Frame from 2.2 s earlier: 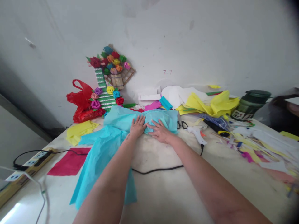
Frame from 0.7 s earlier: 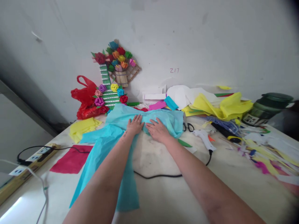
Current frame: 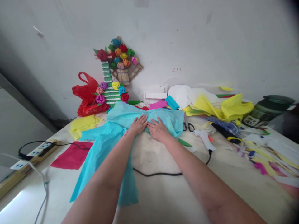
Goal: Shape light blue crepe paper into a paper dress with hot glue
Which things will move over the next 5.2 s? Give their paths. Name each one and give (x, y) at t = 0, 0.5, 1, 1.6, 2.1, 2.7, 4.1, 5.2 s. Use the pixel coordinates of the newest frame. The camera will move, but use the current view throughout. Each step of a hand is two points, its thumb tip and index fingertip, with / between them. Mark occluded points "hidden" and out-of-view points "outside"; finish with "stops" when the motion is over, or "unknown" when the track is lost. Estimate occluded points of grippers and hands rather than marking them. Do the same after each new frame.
left hand: (146, 124)/(148, 118) (145, 127)/(142, 117) (146, 121)/(149, 117) (150, 123)/(149, 117) (147, 121)/(149, 118) (145, 121)/(147, 118) (149, 124)/(149, 120) (146, 127)/(145, 118)

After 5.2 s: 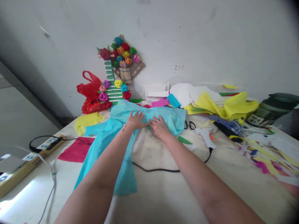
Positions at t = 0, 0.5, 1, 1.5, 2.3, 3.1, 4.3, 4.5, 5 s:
left hand: (147, 124)/(146, 116) (144, 119)/(144, 114) (152, 120)/(154, 115) (151, 125)/(153, 119) (149, 126)/(149, 121) (150, 125)/(151, 121) (158, 131)/(155, 121) (158, 133)/(155, 122) unknown
right hand: (150, 127)/(148, 124) (150, 128)/(148, 124) (150, 129)/(147, 122) (150, 128)/(148, 124) (151, 127)/(148, 124) (152, 128)/(149, 122) (155, 133)/(151, 125) (157, 133)/(153, 128) (159, 129)/(155, 122)

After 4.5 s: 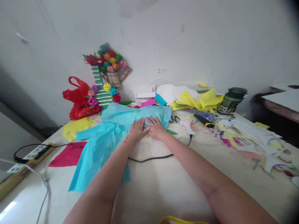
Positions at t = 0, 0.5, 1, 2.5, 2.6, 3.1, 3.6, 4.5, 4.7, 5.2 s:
white hot glue gun: (186, 126) (186, 126) (186, 126) (189, 119) (189, 118) (169, 107) (150, 116) (149, 115) (150, 113) (154, 110)
right hand: (147, 129)/(144, 125) (149, 125)/(145, 120) (148, 126)/(144, 122) (190, 126)/(190, 124) (192, 124)/(191, 122) (166, 115)/(168, 109) (145, 123)/(147, 122) (145, 121)/(146, 121) (146, 119)/(147, 120) (149, 116)/(148, 115)

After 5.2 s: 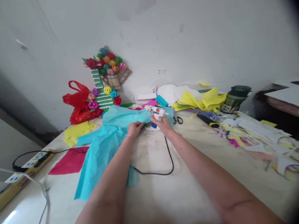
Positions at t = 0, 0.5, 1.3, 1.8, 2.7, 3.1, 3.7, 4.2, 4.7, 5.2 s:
white hot glue gun: (156, 112) (155, 119) (150, 142) stops
left hand: (143, 124)/(144, 125) (142, 122)/(139, 126) (142, 120)/(140, 125) (142, 118)/(140, 123) (142, 119)/(141, 123) (141, 118)/(142, 122) (141, 118)/(142, 121) (141, 118)/(142, 120) (141, 119)/(140, 122) (142, 120)/(140, 125)
right hand: (151, 118)/(151, 117) (155, 128)/(152, 125) (155, 142)/(148, 136) (142, 130)/(143, 128) (145, 124)/(145, 123) (144, 126)/(145, 126) (143, 123)/(144, 121) (146, 122)/(143, 122) (147, 124)/(146, 126) (147, 125)/(144, 126)

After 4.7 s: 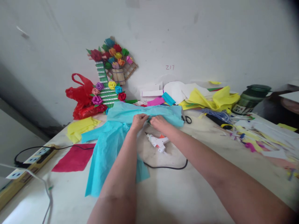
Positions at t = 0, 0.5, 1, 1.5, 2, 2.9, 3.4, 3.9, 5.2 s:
white hot glue gun: (158, 142) (158, 142) (158, 142) (158, 142) (158, 142) (158, 142) (158, 142) (158, 142) (161, 128)
left hand: (148, 116)/(147, 120) (149, 118)/(147, 123) (148, 117)/(147, 121) (149, 117)/(148, 120) (150, 117)/(148, 122) (150, 121)/(152, 122) (154, 123)/(153, 120) (155, 124)/(154, 120) (149, 119)/(151, 118)
right hand: (154, 122)/(153, 125) (154, 123)/(151, 124) (154, 123)/(153, 124) (155, 122)/(152, 120) (157, 123)/(154, 123) (158, 124)/(157, 125) (160, 125)/(158, 126) (171, 143)/(159, 137) (167, 131)/(167, 127)

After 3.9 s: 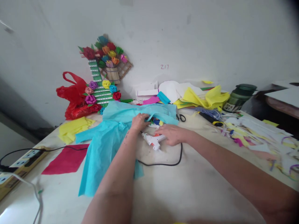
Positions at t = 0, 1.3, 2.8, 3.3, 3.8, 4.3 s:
white hot glue gun: (153, 140) (156, 127) (161, 127) (161, 127) (159, 125) (157, 124)
left hand: (150, 123)/(149, 119) (144, 118)/(146, 117) (149, 121)/(149, 118) (149, 121)/(148, 119) (147, 120)/(148, 120) (145, 119)/(147, 121)
right hand: (166, 141)/(154, 135) (162, 130)/(162, 126) (166, 130)/(166, 128) (166, 130)/(166, 130) (161, 129)/(161, 125) (158, 129)/(159, 125)

